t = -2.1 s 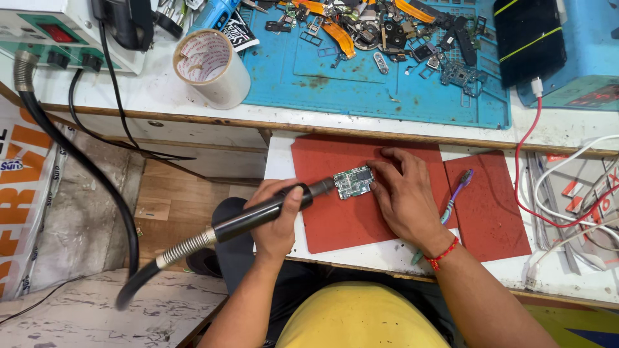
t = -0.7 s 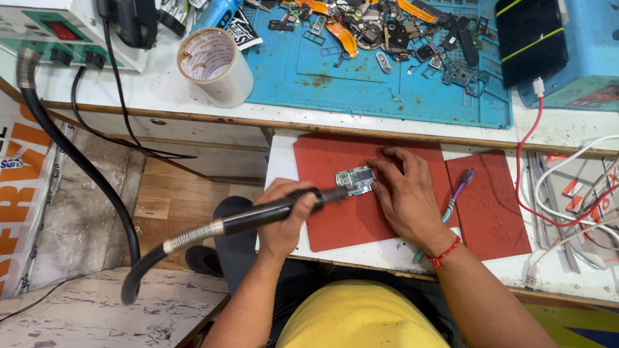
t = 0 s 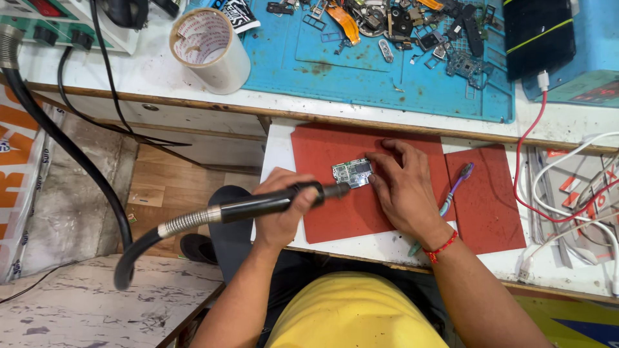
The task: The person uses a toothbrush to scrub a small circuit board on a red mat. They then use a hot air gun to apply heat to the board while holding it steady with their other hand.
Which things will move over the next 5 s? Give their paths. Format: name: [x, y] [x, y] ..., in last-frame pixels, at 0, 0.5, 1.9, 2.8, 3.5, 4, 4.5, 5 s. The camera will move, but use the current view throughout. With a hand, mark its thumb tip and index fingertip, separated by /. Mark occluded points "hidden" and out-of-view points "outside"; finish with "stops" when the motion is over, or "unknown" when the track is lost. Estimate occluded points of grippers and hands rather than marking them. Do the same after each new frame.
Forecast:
small green circuit board: [352, 173] [352, 172] [350, 176] [349, 175] [353, 171] [361, 164] [360, 166] [360, 169]
left hand: [315, 193]/[312, 181] [315, 192]/[310, 178] [323, 186]/[312, 169] [319, 178]/[312, 168] [321, 183]/[310, 168] [329, 195]/[319, 176] [327, 186]/[315, 170] [311, 174]/[301, 165]
right hand: [373, 178]/[370, 155] [373, 177]/[369, 154] [369, 179]/[365, 156] [369, 180]/[365, 157] [372, 175]/[370, 154] [381, 170]/[380, 149] [370, 184]/[373, 147] [373, 183]/[381, 144]

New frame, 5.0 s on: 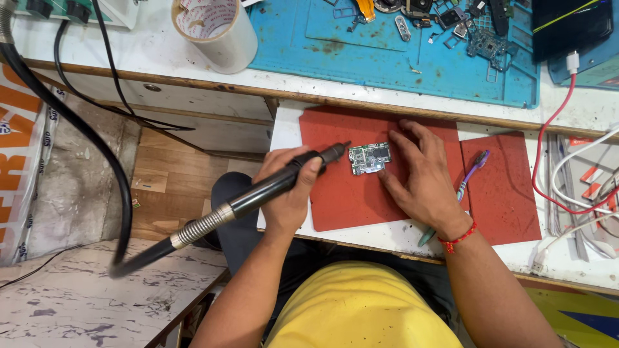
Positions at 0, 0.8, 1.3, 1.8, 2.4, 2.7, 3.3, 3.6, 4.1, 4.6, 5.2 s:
small green circuit board: [369, 158] [365, 157] [363, 159] [362, 159] [362, 161] [361, 160] [364, 158] [362, 158] [356, 164] stops
left hand: [319, 162]/[309, 152] [332, 181]/[328, 164] [333, 188]/[328, 169] [326, 176]/[319, 163] [312, 163]/[304, 153] [326, 179]/[318, 162] [313, 158]/[304, 149] [321, 174]/[316, 160] [332, 180]/[325, 161] [335, 180]/[326, 163] [320, 170]/[312, 156]
right hand: [382, 172]/[392, 132] [383, 171]/[384, 139] [381, 172]/[383, 140] [380, 171]/[383, 140] [379, 174]/[381, 139] [378, 173]/[380, 140] [375, 173]/[379, 137] [381, 168]/[384, 136] [381, 170]/[374, 145] [378, 171]/[373, 146] [374, 181]/[374, 139]

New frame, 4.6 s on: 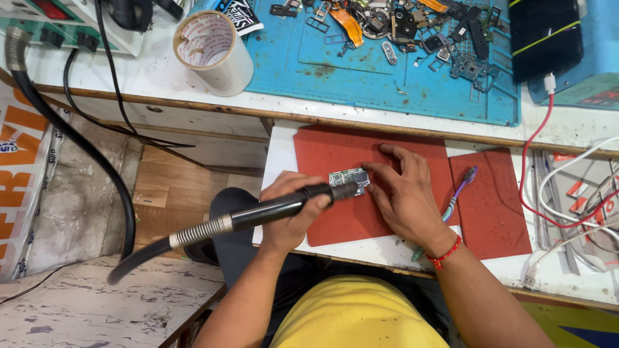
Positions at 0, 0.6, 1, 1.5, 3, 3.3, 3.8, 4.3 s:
black hot air gun: [277, 209] [270, 204] [265, 206] [259, 205] [269, 204] [276, 209] [277, 207] [272, 202]
left hand: [329, 198]/[321, 181] [315, 188]/[308, 174] [312, 183]/[302, 173] [303, 181]/[298, 173] [317, 187]/[307, 175] [328, 199]/[319, 182] [328, 196]/[319, 178] [321, 184]/[311, 171]

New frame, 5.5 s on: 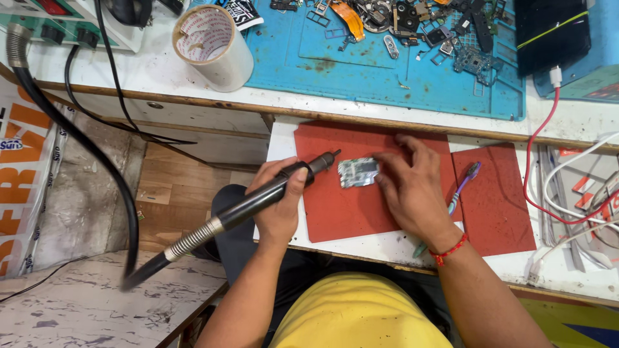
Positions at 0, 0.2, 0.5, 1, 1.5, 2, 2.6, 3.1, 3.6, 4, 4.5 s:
black hot air gun: [261, 197] [269, 199] [272, 198] [279, 203] [281, 205] [269, 200] [277, 204] [269, 205] [270, 203] [269, 196] [268, 196]
left hand: [305, 173]/[298, 163] [315, 179]/[306, 167] [320, 184]/[312, 170] [329, 196]/[322, 177] [333, 189]/[325, 179] [313, 176]/[305, 166] [326, 186]/[316, 174] [314, 179]/[306, 174] [317, 186]/[310, 177] [311, 172]/[304, 167] [315, 177]/[309, 170]
right hand: [380, 177]/[377, 155] [389, 172]/[386, 147] [387, 174]/[383, 150] [386, 173]/[383, 146] [383, 181]/[373, 150] [378, 181]/[369, 152] stops

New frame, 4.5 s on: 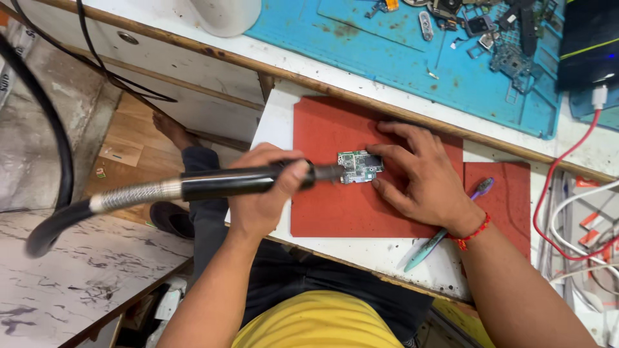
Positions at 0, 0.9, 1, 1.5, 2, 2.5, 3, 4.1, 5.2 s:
black hot air gun: [244, 181] [235, 182] [253, 192] [254, 198] [238, 187] [231, 186] [236, 187] [248, 195] [262, 199]
left hand: [306, 166]/[300, 157] [293, 157]/[286, 150] [317, 185]/[309, 166] [321, 189]/[312, 171] [296, 161]/[285, 151] [286, 161]/[281, 153] [293, 165]/[283, 152] [315, 181]/[307, 171] [328, 202]/[322, 174]

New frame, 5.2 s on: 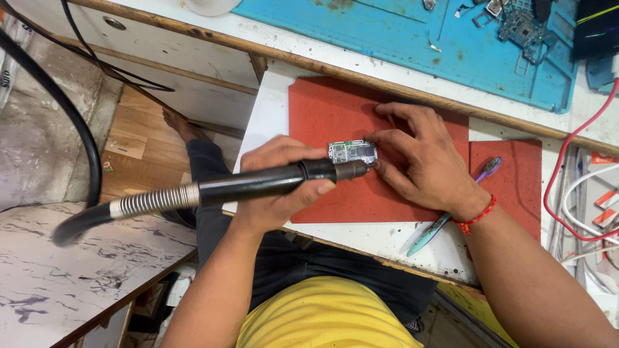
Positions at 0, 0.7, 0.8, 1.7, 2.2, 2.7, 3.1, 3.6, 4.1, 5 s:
black hot air gun: [261, 183] [250, 180] [238, 172] [247, 175] [241, 168] [238, 168] [247, 176] [244, 169] [248, 170] [243, 168]
left hand: [330, 185]/[324, 157] [320, 174]/[311, 148] [295, 145]/[285, 131] [313, 159]/[303, 139] [304, 152]/[295, 135] [300, 148]/[293, 134] [315, 163]/[306, 145] [307, 153]/[296, 135] [316, 158]/[304, 139] [307, 152]/[295, 131]

